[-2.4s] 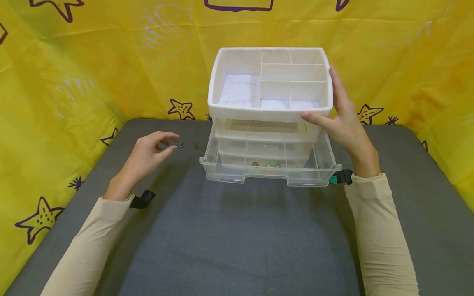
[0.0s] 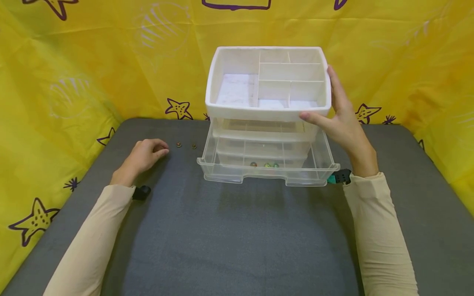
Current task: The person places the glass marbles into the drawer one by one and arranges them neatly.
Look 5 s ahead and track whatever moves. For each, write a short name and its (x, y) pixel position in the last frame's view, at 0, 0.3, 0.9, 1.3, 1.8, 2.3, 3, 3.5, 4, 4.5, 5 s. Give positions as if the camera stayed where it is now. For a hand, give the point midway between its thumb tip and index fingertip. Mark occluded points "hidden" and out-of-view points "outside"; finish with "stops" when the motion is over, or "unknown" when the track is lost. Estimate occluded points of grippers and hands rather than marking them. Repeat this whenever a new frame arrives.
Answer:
green glass marble: (167, 150) (175, 140) (183, 127) (199, 129) (216, 133) (234, 140) (242, 151) (243, 157) hidden hidden hidden
left hand: (164, 150) (170, 142) (180, 129) (195, 131) (215, 137) (233, 144) (241, 155) (242, 159) (238, 145) (213, 127) (193, 124)

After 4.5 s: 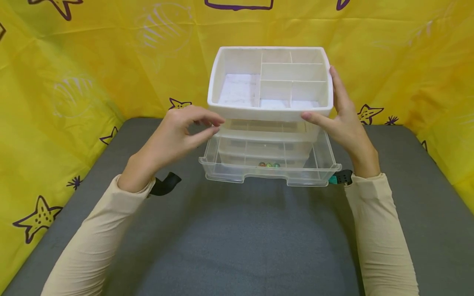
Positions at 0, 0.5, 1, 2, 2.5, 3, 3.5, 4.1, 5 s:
brown swirled glass marble: (181, 145) (181, 145) (181, 145) (181, 145) (183, 152) (186, 142) (190, 130) (198, 122) (227, 136)
left hand: (215, 127) (195, 124) (186, 129) (179, 144) (179, 153) (182, 143) (188, 132) (196, 125) (227, 140)

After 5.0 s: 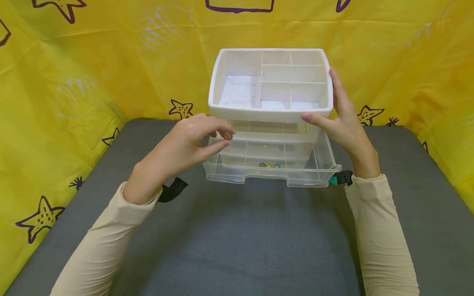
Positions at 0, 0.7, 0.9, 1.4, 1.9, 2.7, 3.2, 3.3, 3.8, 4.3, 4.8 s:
brown swirled glass marble: (228, 136) (246, 150) (248, 152) (263, 155) stops
amber glass marble: (197, 147) (197, 147) (197, 147) (197, 147) (197, 147) (197, 147) (197, 147) (197, 147) (198, 148) (199, 137) (205, 123)
left hand: (228, 140) (246, 157) (247, 157) (248, 152) (219, 124) (197, 127) (197, 139) (197, 141) (194, 150) (196, 137) (202, 125)

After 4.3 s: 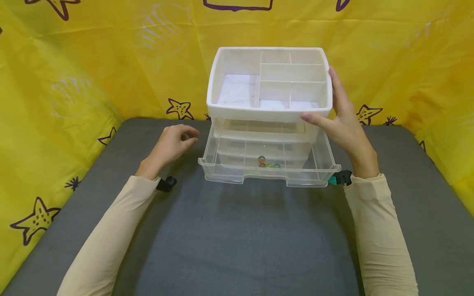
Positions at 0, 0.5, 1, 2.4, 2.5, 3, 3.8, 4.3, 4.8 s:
amber glass marble: (197, 137) (203, 125) (223, 132) (265, 148) (265, 148) (265, 148) (265, 148) hidden hidden
clear plastic drawer: (269, 162) (269, 162) (269, 162) (269, 162) (269, 162) (269, 162) (269, 162) (265, 149) (265, 137)
left hand: (194, 137) (200, 127) (223, 135) (259, 168) (260, 173) (268, 200) (268, 183) (263, 159) (266, 141)

